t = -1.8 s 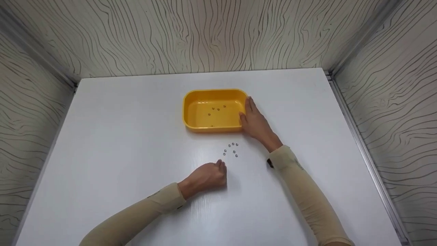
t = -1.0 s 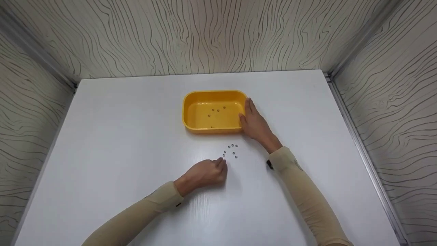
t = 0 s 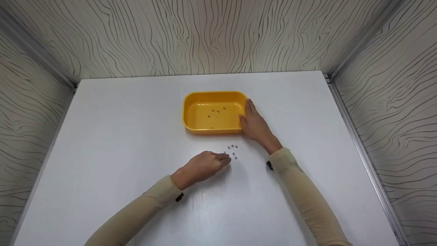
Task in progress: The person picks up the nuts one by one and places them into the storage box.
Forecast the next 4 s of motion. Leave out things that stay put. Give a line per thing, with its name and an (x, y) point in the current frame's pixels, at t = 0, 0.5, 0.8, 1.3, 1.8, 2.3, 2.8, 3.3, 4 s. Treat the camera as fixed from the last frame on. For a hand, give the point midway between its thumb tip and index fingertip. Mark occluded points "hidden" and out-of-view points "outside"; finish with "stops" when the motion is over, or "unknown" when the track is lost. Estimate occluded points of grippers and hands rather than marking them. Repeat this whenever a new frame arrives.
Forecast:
left hand: (231, 167) (231, 156) (225, 151) (226, 135) (221, 123) (220, 117) (219, 114) (220, 113) (225, 120)

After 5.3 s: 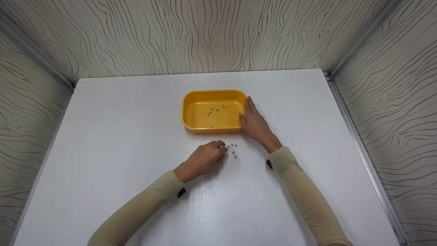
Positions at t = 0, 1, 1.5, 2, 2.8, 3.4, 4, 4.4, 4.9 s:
left hand: (230, 159) (226, 165) (226, 165) (223, 168) (223, 168) (225, 160) (223, 153) (224, 147) (224, 138)

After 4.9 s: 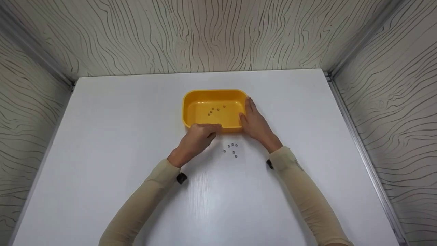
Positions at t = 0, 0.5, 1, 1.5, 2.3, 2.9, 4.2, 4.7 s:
left hand: (225, 137) (221, 125) (219, 115) (222, 114) (229, 116) (236, 135) (231, 157) (227, 159)

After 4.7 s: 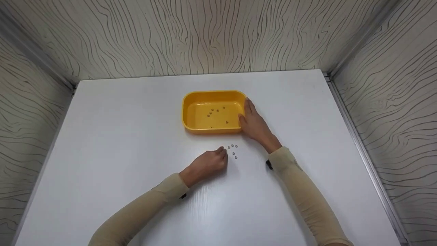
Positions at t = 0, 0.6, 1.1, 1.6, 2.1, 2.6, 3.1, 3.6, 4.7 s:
left hand: (227, 160) (226, 164) (228, 166) (228, 165) (229, 166) (228, 163) (230, 158) (229, 152) (230, 139)

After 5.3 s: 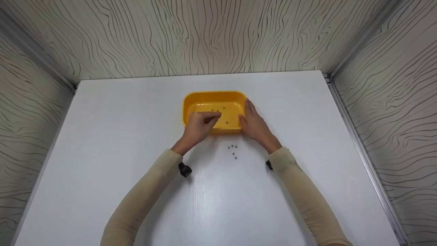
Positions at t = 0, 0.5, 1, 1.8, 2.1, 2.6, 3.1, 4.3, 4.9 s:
left hand: (226, 123) (223, 117) (223, 113) (220, 111) (215, 111) (198, 109) (195, 107) (192, 110) (192, 111)

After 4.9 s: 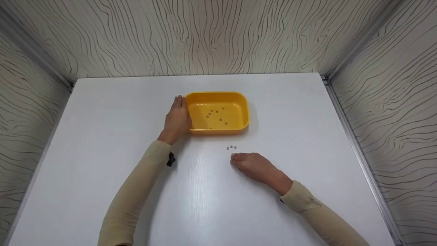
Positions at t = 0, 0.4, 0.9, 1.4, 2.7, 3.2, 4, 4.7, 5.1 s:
right hand: (239, 169) (243, 169) (243, 169) (243, 169) (239, 165) (236, 160) (235, 144) (233, 130) (234, 119)

